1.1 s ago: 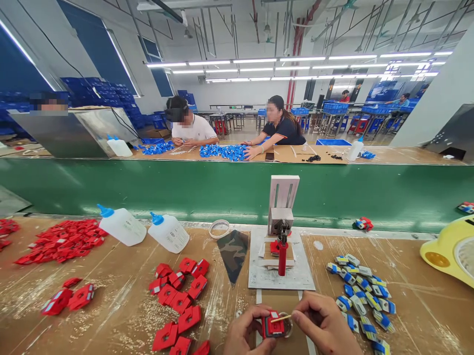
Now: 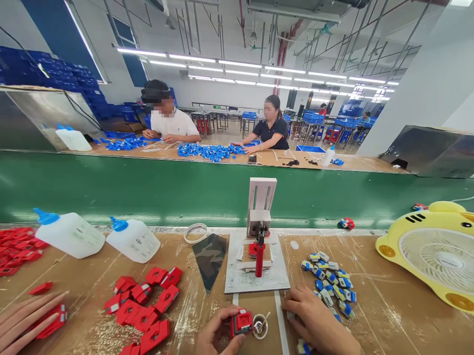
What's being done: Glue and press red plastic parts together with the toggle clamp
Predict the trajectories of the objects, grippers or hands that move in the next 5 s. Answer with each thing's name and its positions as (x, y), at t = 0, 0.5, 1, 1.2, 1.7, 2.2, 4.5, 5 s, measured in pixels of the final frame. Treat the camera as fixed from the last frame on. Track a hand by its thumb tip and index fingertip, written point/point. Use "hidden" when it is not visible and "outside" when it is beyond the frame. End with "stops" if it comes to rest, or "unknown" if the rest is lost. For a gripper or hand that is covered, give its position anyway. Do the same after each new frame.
red plastic toy shell: hidden hidden (249, 328) (246, 336) (255, 338) (260, 327) (253, 252) (253, 252)
blue, grey and yellow plastic part: hidden (279, 306) (266, 322) (261, 333) (259, 318) hidden hidden hidden
right hand: (295, 320)/(279, 315) (286, 313)/(277, 294) (268, 338)/(259, 314) (266, 348)/(253, 328) (259, 340)/(250, 307) (257, 323)/(249, 304) (289, 282)/(280, 265) (275, 322)/(270, 311)

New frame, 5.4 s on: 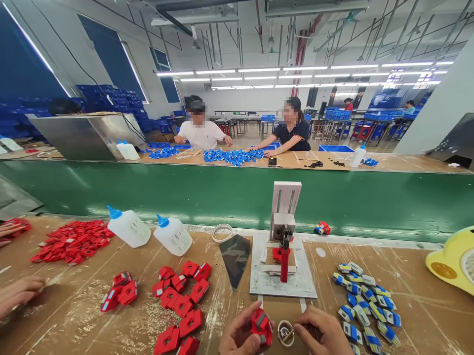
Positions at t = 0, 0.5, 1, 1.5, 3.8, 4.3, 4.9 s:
thin wooden glue stick: (291, 332) (297, 324) (285, 326) (291, 330) hidden hidden hidden
red plastic toy shell: hidden (265, 325) (275, 328) (263, 321) hidden hidden (275, 317)
blue, grey and yellow plastic part: hidden hidden hidden hidden (302, 308) (299, 320) (287, 319)
right hand: (292, 321)/(291, 334) (309, 313)/(307, 328) (296, 313)/(292, 329) (295, 320)/(296, 337) (307, 321)/(300, 298) (295, 332)/(287, 307) (282, 314)/(287, 319)

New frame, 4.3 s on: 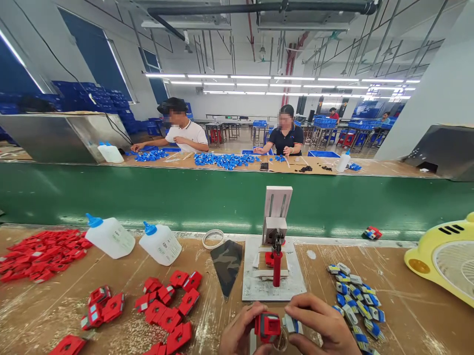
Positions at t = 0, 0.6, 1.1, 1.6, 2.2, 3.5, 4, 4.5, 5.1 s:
red-handled toggle clamp lever: (276, 269) (276, 269) (276, 269) (276, 269) (276, 269) (276, 269) (276, 269) (294, 267) (292, 283)
red plastic toy shell: hidden (268, 324) (270, 332) (267, 329) (267, 334) (278, 331) (251, 262) (272, 257) (273, 257)
blue, grey and yellow plastic part: (292, 324) (280, 325) (280, 332) (278, 330) (276, 329) hidden hidden hidden hidden
right hand: (288, 337)/(280, 312) (276, 319)/(280, 325) (280, 310)/(286, 333) (279, 308)/(283, 331) (281, 318)/(271, 319) (280, 335)/(268, 312) (278, 272)/(284, 275) (289, 254)/(295, 278) (281, 281)/(291, 293)

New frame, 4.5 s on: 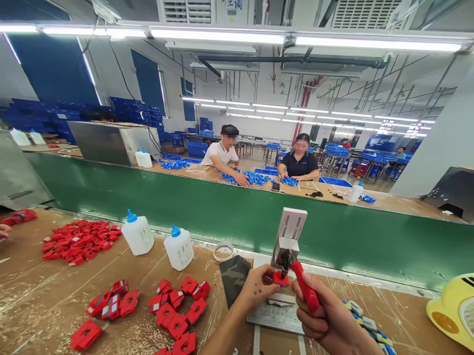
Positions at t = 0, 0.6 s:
red-handled toggle clamp lever: (306, 287) (302, 306)
right hand: (303, 270)/(306, 298) (293, 299)/(300, 316)

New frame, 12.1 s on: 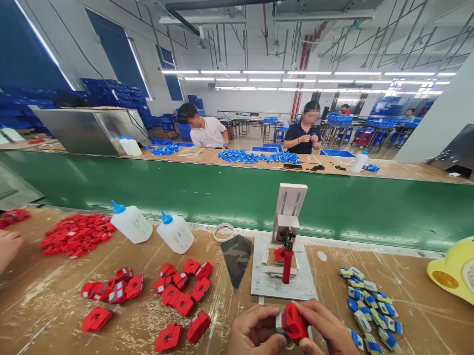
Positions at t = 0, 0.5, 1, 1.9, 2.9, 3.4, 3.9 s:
red-handled toggle clamp lever: (287, 266) (287, 266) (287, 266) (304, 279) (289, 264) stops
red and blue toy assembly: (292, 321) (279, 308) (269, 297) (281, 257) stops
red plastic toy shell: (199, 326) (199, 326) (199, 326) (199, 326) (199, 326) (206, 328) (258, 322)

